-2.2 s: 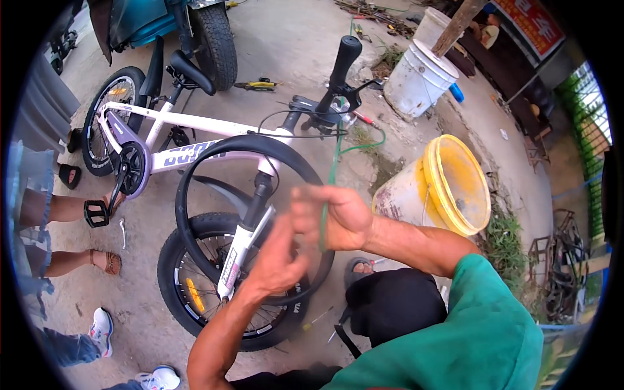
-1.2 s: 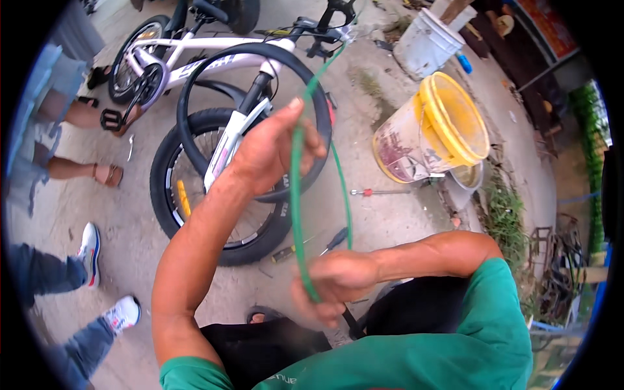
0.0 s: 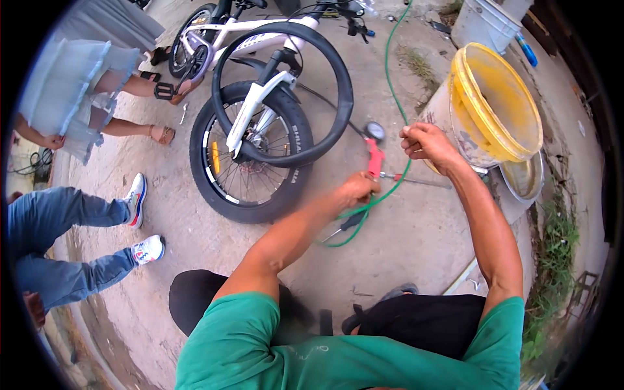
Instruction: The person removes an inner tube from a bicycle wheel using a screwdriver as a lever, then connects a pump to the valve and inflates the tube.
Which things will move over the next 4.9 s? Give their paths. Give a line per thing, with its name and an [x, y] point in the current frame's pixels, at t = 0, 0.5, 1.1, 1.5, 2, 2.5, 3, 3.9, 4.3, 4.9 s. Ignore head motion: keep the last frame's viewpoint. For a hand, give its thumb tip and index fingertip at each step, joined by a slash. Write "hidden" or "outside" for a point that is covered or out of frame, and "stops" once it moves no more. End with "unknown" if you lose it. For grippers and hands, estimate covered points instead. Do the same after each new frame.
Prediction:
green air hose: [407, 166] [367, 165] stops
red tire inflator with gauge and black hose: [374, 158] [397, 196] [380, 192] [363, 198] [356, 199] [359, 202] [348, 205] [342, 209] [342, 210] [347, 213]
black bicycle inner tube: [343, 78] [343, 78] [343, 78] [349, 64] [374, 75] [361, 84] [347, 91] [334, 91] [330, 90] [335, 94]
left hand: [375, 189]/[371, 183] [383, 234]/[386, 222] [338, 199]/[330, 204] [283, 152]/[284, 173] [319, 176]/[317, 185] [290, 152]/[300, 145] [282, 148]/[295, 149] [284, 153]/[292, 159] [287, 158]/[297, 163] [281, 144]/[294, 157]
right hand: [401, 129]/[399, 137] [393, 138]/[402, 136] [399, 95]/[391, 96] [354, 108]/[345, 104] [337, 124]/[331, 120] [323, 151]/[325, 132] [313, 168]/[305, 149] [307, 180]/[314, 170] [307, 184]/[311, 172] [301, 185]/[304, 172]

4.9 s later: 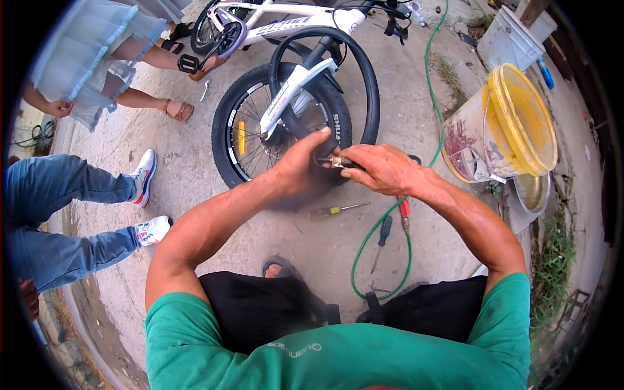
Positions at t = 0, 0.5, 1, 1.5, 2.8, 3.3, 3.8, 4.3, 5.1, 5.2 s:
green air hose: [436, 156] [436, 156] [436, 156] [436, 156] [436, 156] [448, 176] [444, 172] stops
red tire inflator with gauge and black hose: [404, 205] [403, 206] [403, 207] [405, 208] [402, 194] [402, 191] [403, 191] [418, 190] stops
black bicycle inner tube: [372, 90] [366, 91] [363, 93] [382, 96] [376, 105] [377, 103] [368, 87] [370, 87] [387, 95] [391, 98]
left hand: [328, 131]/[339, 146] [330, 136]/[335, 153] [334, 142]/[339, 159] [344, 151]/[353, 157] [338, 151]/[338, 150] [338, 150]/[337, 150] [342, 154]/[340, 152] [339, 160]/[339, 158] [343, 167]/[342, 166] [343, 170]/[342, 170]
right hand: [345, 175]/[348, 162] [343, 177]/[347, 170] [339, 182]/[345, 173] [340, 183]/[348, 162] [407, 188]/[416, 186] [420, 199]/[429, 199] [401, 200]/[407, 196] [411, 197]/[413, 197] [413, 191]/[418, 197] [413, 191]/[418, 197]

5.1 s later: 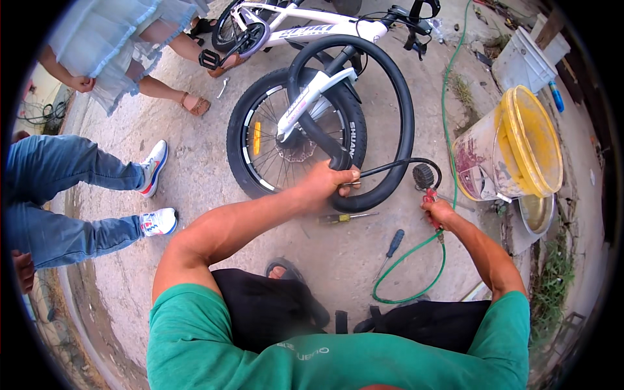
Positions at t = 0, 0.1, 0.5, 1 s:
black bicycle inner tube: [406, 109] [409, 112] [417, 118] [425, 127]
left hand: [358, 175]/[357, 174] [357, 178]/[357, 178] [358, 184]/[356, 183] [358, 189]/[356, 189]

